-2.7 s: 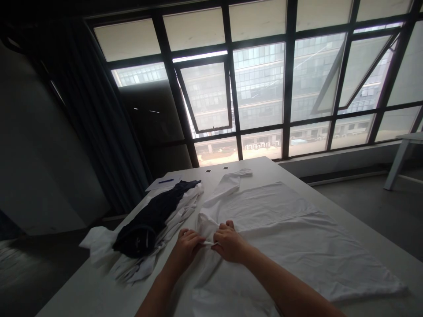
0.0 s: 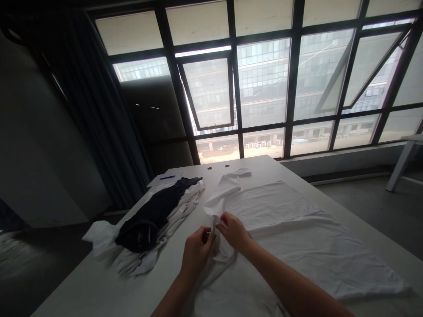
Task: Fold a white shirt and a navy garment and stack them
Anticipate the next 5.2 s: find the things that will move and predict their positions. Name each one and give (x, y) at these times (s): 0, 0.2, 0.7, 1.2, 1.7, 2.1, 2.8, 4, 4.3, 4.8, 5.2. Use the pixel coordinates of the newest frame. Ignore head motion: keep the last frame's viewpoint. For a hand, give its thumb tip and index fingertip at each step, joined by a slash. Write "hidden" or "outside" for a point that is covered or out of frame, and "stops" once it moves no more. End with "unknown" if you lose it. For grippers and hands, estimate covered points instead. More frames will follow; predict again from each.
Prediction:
white collared shirt: (274, 240) (275, 241) (274, 240) (273, 240) (269, 238) (270, 237) (270, 236) (272, 236) (271, 233) (271, 237) (261, 222)
left hand: (216, 234)/(213, 234) (213, 232)/(212, 235) (210, 230)/(207, 235) (206, 232)/(203, 233) (189, 238)/(187, 228) (207, 234)/(204, 242) (203, 228)/(201, 239) (223, 241)/(224, 231) (244, 263)/(238, 235) (227, 280)/(225, 249) (226, 250)/(224, 229)
right hand: (219, 224)/(222, 222) (223, 218)/(225, 222) (222, 218)/(223, 220) (218, 221)/(219, 224) (218, 225)/(219, 228) (216, 245)/(215, 234) (213, 256)/(211, 233) (263, 245)/(258, 225) (248, 257)/(243, 234) (304, 245)/(300, 225) (292, 227)/(292, 212)

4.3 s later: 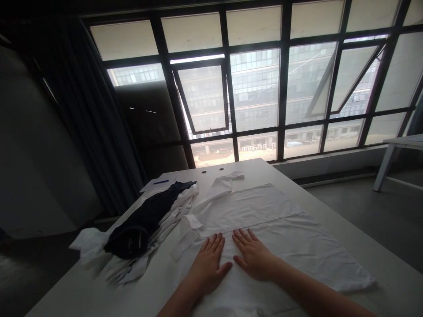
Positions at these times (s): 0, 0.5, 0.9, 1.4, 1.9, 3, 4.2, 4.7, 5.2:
white collared shirt: (258, 235) (258, 239) (249, 224) (247, 221) (249, 221) (254, 240) (251, 232) (242, 211) (243, 212)
left hand: (231, 265)/(227, 239) (214, 283)/(214, 253) (215, 253)/(213, 233) (218, 253)/(218, 233) (214, 250)/(216, 232) (227, 265)/(227, 243) (219, 269)/(217, 243) unknown
right hand: (235, 260)/(232, 237) (289, 246)/(286, 227) (279, 228)/(279, 214) (264, 229)/(264, 216) (232, 246)/(232, 227) (274, 253)/(269, 234) (283, 256)/(281, 234) (267, 219)/(269, 207) (267, 224)/(265, 218)

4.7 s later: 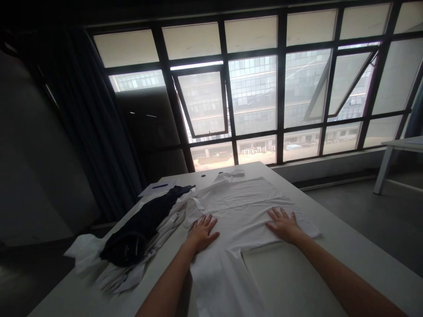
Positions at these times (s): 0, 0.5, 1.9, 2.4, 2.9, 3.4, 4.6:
right hand: (267, 223)/(269, 211) (267, 228)/(264, 222) (234, 264)/(235, 263) (239, 301)/(237, 276) (238, 298)/(239, 282) (235, 259)/(235, 258) (228, 293)/(219, 262)

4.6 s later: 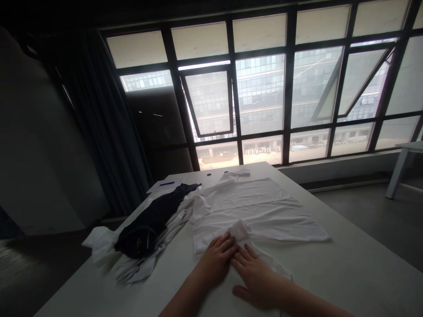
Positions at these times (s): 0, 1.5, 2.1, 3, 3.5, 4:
white collared shirt: (250, 216) (251, 216) (252, 218) (252, 218) (253, 229) (254, 259)
left hand: (228, 257)/(240, 245) (208, 240)/(209, 241) (207, 231)/(208, 235) (209, 250)/(216, 239) (197, 271)/(206, 272) (181, 293)/(189, 262)
right hand: (238, 288)/(228, 258) (298, 220)/(292, 215) (309, 205)/(310, 205) (284, 254)/(275, 235) unknown

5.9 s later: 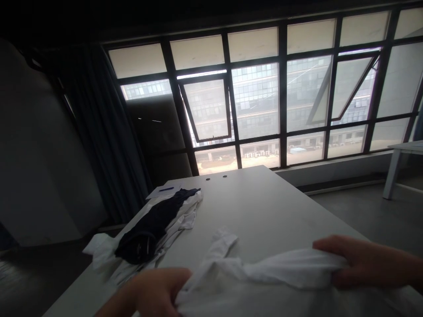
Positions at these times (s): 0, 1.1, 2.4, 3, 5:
white collared shirt: (264, 286) (241, 215) (240, 228) (242, 225) (233, 217)
left hand: outside/(193, 311) (219, 238)/(218, 247) (213, 247)/(219, 244) (205, 247)/(213, 243) (190, 224)/(187, 224)
right hand: (337, 276)/(311, 249) (258, 244)/(252, 233) (252, 248)/(243, 231) (257, 237)/(253, 229) (270, 207)/(270, 208)

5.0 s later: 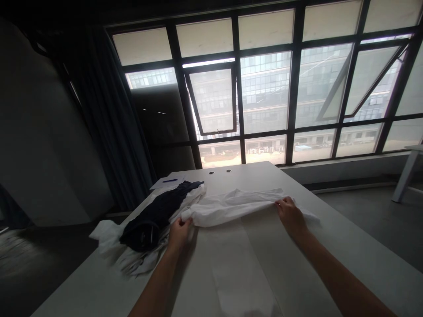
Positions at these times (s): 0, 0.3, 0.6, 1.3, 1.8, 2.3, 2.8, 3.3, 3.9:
white collared shirt: (238, 211) (242, 211) (241, 218) (239, 219) (240, 227) (240, 220) (240, 220) (248, 246) (243, 235)
left hand: (193, 216)/(190, 215) (185, 206)/(185, 206) (195, 215)/(188, 208) (228, 252)/(229, 252) (229, 302)/(229, 295) (225, 255)/(224, 235) (220, 236)/(225, 235) (231, 283)/(229, 274) (226, 254)/(222, 230)
right hand: (277, 203)/(276, 204) (285, 195)/(282, 192) (269, 220)/(266, 210) (268, 213)/(266, 212) (270, 214)/(269, 214) (256, 246)/(250, 236) (255, 216)/(252, 219) (268, 246)/(268, 250) (267, 220)/(267, 215)

